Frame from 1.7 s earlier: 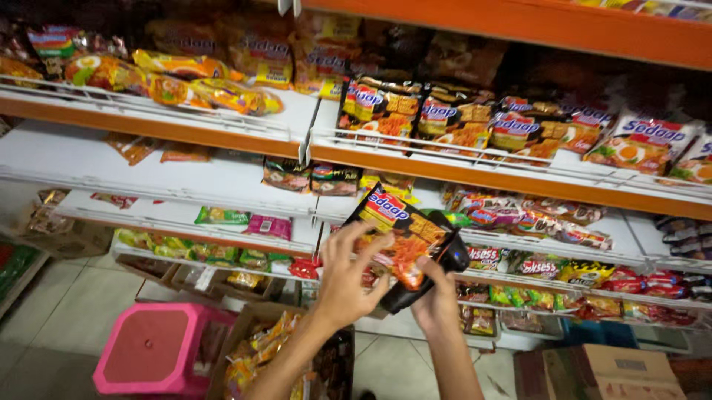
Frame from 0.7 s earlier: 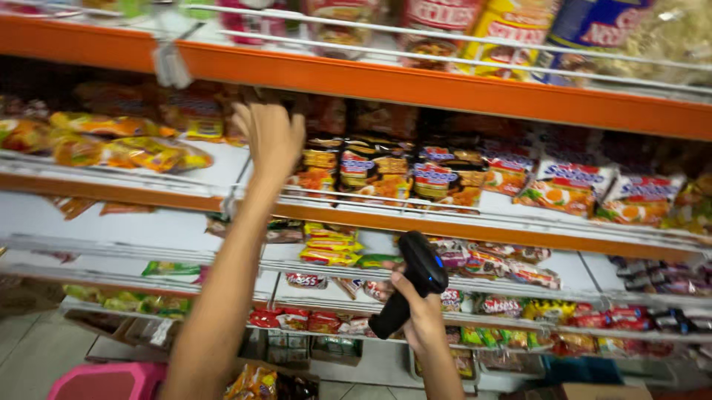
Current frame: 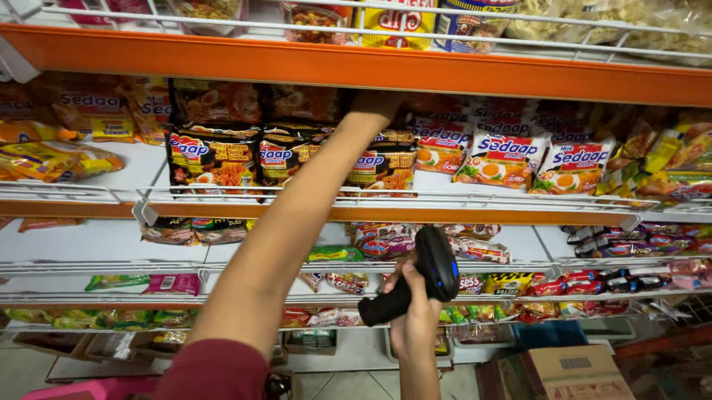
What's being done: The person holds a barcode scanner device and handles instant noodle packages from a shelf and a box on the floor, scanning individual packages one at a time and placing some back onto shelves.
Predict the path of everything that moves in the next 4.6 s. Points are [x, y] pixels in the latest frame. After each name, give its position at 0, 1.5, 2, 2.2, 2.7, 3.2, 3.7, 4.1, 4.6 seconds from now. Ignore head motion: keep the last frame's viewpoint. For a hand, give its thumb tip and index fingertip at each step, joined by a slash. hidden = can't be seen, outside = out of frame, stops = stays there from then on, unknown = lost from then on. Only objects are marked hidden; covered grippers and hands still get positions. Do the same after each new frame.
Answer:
black barcode scanner: [432, 267] outside outside outside [304, 395] [287, 394] [288, 373] outside outside
black Sedaap noodle packet: hidden outside outside outside outside outside outside [256, 390] [253, 384]
left hand: [401, 124]/[407, 103] outside outside outside outside outside outside outside [232, 394]/outside
right hand: [406, 269]/[408, 263] outside outside outside outside outside/[275, 393] outside/[288, 375] outside outside

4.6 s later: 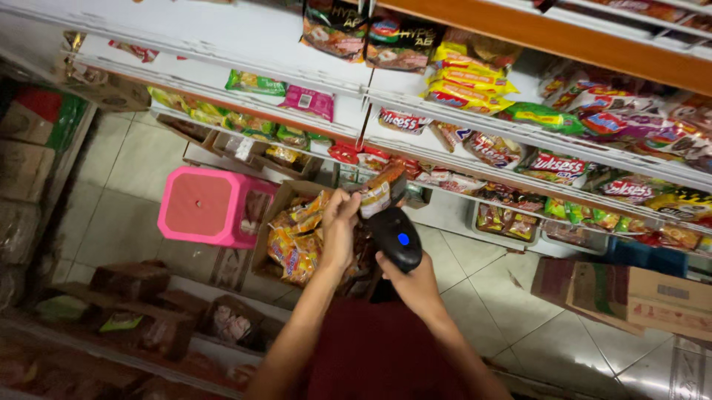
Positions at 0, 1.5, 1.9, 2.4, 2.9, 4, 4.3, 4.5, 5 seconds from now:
black barcode scanner: [395, 238] outside outside [441, 232] [428, 244] [418, 232] [405, 198] [426, 190] [470, 151]
black Sedaap noodle packet: [380, 193] outside outside hidden hidden hidden hidden hidden hidden
black Sedaap noodle packet: hidden hidden hidden hidden [387, 247] [358, 235] [354, 204] [366, 206] [395, 168]
left hand: [359, 195]/[351, 209] outside outside [378, 221]/[382, 218] [403, 250]/[398, 246] [361, 249]/[348, 245] [335, 216]/[314, 198] [319, 191]/[319, 189] [345, 161]/[336, 175]
right hand: [380, 254]/[384, 252] outside [687, 75]/outside [433, 244]/[433, 242] [426, 256]/[432, 256] [409, 240]/[407, 239] [382, 216]/[380, 200] [395, 217]/[404, 181] [441, 168]/[449, 146]

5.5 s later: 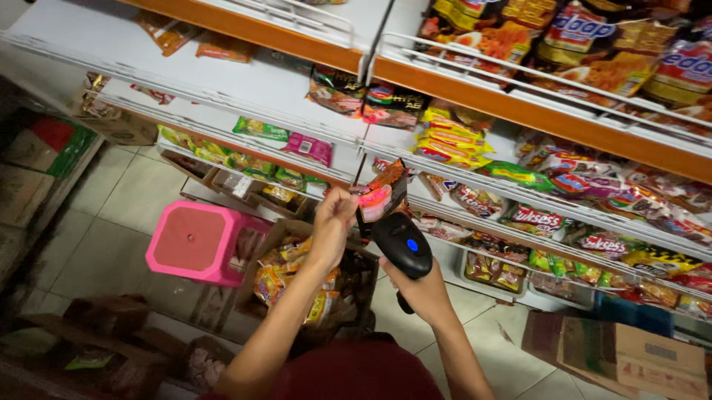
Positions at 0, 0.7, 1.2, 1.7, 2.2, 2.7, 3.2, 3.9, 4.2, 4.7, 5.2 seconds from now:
black barcode scanner: [402, 247] [448, 225] [555, 149] [596, 119] [562, 82] [436, 206] [417, 333] [401, 276] [395, 266] [357, 235] [441, 245]
black Sedaap noodle packet: [382, 196] [452, 228] [477, 137] outside outside hidden hidden hidden hidden hidden hidden
black Sedaap noodle packet: hidden hidden hidden hidden hidden hidden hidden [375, 262] [352, 267] [317, 249] [366, 232]
left hand: [355, 198]/[352, 207] [441, 218]/[452, 204] [460, 156]/[442, 111] outside outside [396, 168]/[399, 153] [343, 316]/[343, 312] [372, 271]/[366, 260] [342, 271]/[344, 270] [284, 267]/[286, 261] [352, 261]/[350, 223]
right hand: [383, 263]/[390, 266] [455, 215]/[434, 219] [499, 164]/[525, 138] [539, 116]/[560, 92] [503, 82]/[530, 52] [409, 220]/[414, 213] [406, 351]/[421, 341] [393, 283]/[397, 287] [385, 273]/[388, 273] [349, 240]/[339, 240] [410, 249]/[422, 238]

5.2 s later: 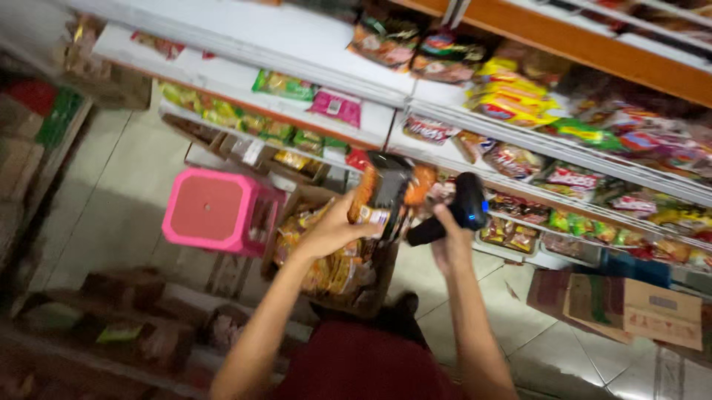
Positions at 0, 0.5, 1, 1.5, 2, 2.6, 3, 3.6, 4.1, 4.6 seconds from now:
black barcode scanner: [466, 204] [586, 199] [630, 204] [614, 240] [615, 236] [565, 205] [670, 196] outside outside [523, 228]
black Sedaap noodle packet: [389, 196] [529, 197] [587, 191] [583, 188] [582, 183] [557, 206] [646, 179] outside outside hidden
left hand: [377, 227]/[371, 187] [500, 182]/[490, 183] [567, 189]/[554, 196] [566, 192]/[557, 191] [566, 191]/[556, 192] [569, 225]/[602, 193] [693, 249]/[689, 210] outside outside [483, 245]/[478, 236]
right hand: [434, 211]/[445, 199] [548, 207]/[551, 180] [603, 218]/[603, 214] [594, 254]/[589, 251] [598, 249]/[593, 238] [560, 209]/[545, 200] [637, 207]/[643, 192] outside outside [519, 242]/[513, 235]

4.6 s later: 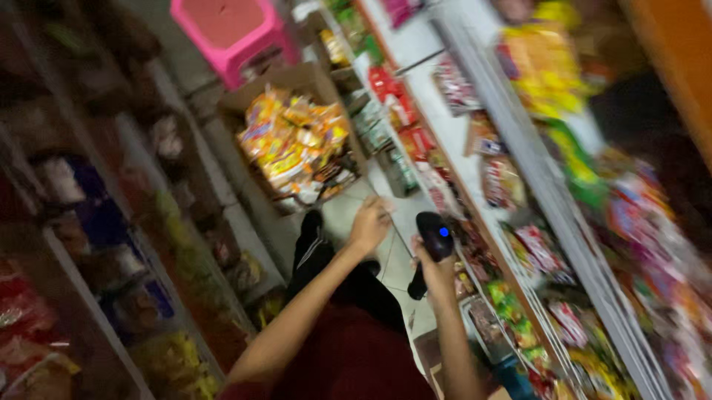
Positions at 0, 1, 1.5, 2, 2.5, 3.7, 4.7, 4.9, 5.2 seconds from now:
black barcode scanner: [434, 238] [403, 182] [379, 151] [400, 108] [426, 72] [321, 148] [393, 212] [453, 231] outside
black Sedaap noodle packet: hidden [375, 157] [328, 136] [317, 118] [333, 94] [318, 89] [391, 189] [469, 205] [711, 316]
left hand: [389, 217]/[392, 206] [365, 172]/[367, 163] [293, 138]/[292, 128] [259, 96]/[259, 93] [265, 84]/[269, 84] [285, 86]/[294, 87] [385, 174]/[404, 168] [428, 251]/[460, 249] [680, 379]/outside
right hand: [417, 243]/[421, 236] [389, 183]/[393, 183] [358, 156]/[361, 147] [360, 134]/[382, 97] [384, 100]/[405, 75] [293, 168]/[308, 151] [414, 194]/[384, 188] [462, 235]/[445, 220] [621, 344]/[691, 349]

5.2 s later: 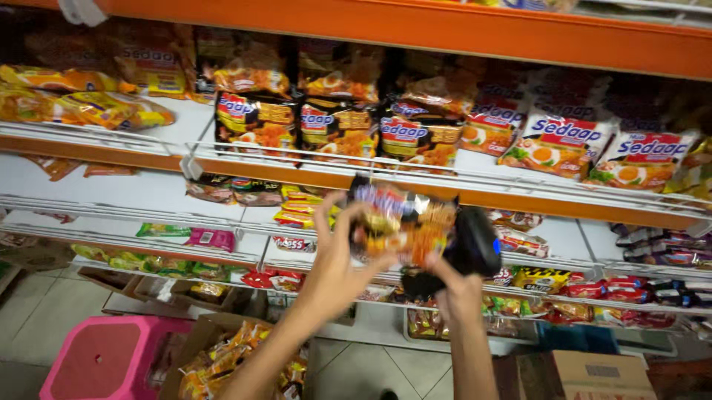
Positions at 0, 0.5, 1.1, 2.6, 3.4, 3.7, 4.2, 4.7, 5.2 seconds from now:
black barcode scanner: [473, 244] [488, 99] [506, 120] [352, 344] [357, 334] [358, 335] [336, 342] [292, 314] [384, 323]
black Sedaap noodle packet: [403, 224] [407, 106] [425, 101] hidden hidden hidden hidden hidden [590, 117]
white and brown noodle packet: hidden hidden hidden [336, 371] [280, 356] [280, 356] [280, 356] hidden hidden
black Sedaap noodle packet: hidden hidden hidden hidden [335, 339] [343, 339] [312, 365] [258, 347] [339, 307]
left hand: [394, 254]/[367, 207] [429, 109]/[416, 81] [425, 128]/[419, 95] [342, 388]/[335, 381] [348, 347]/[340, 342] [354, 340]/[350, 338] [300, 377]/[295, 370] [228, 393]/[222, 381] [336, 325]/[334, 309]
right hand: [430, 260]/[449, 232] [452, 109]/[459, 89] [475, 136]/[486, 115] [352, 360]/[351, 357] [356, 349]/[357, 346] [359, 348]/[359, 346] [331, 345]/[331, 353] [286, 335]/[282, 330] [359, 328]/[365, 312]

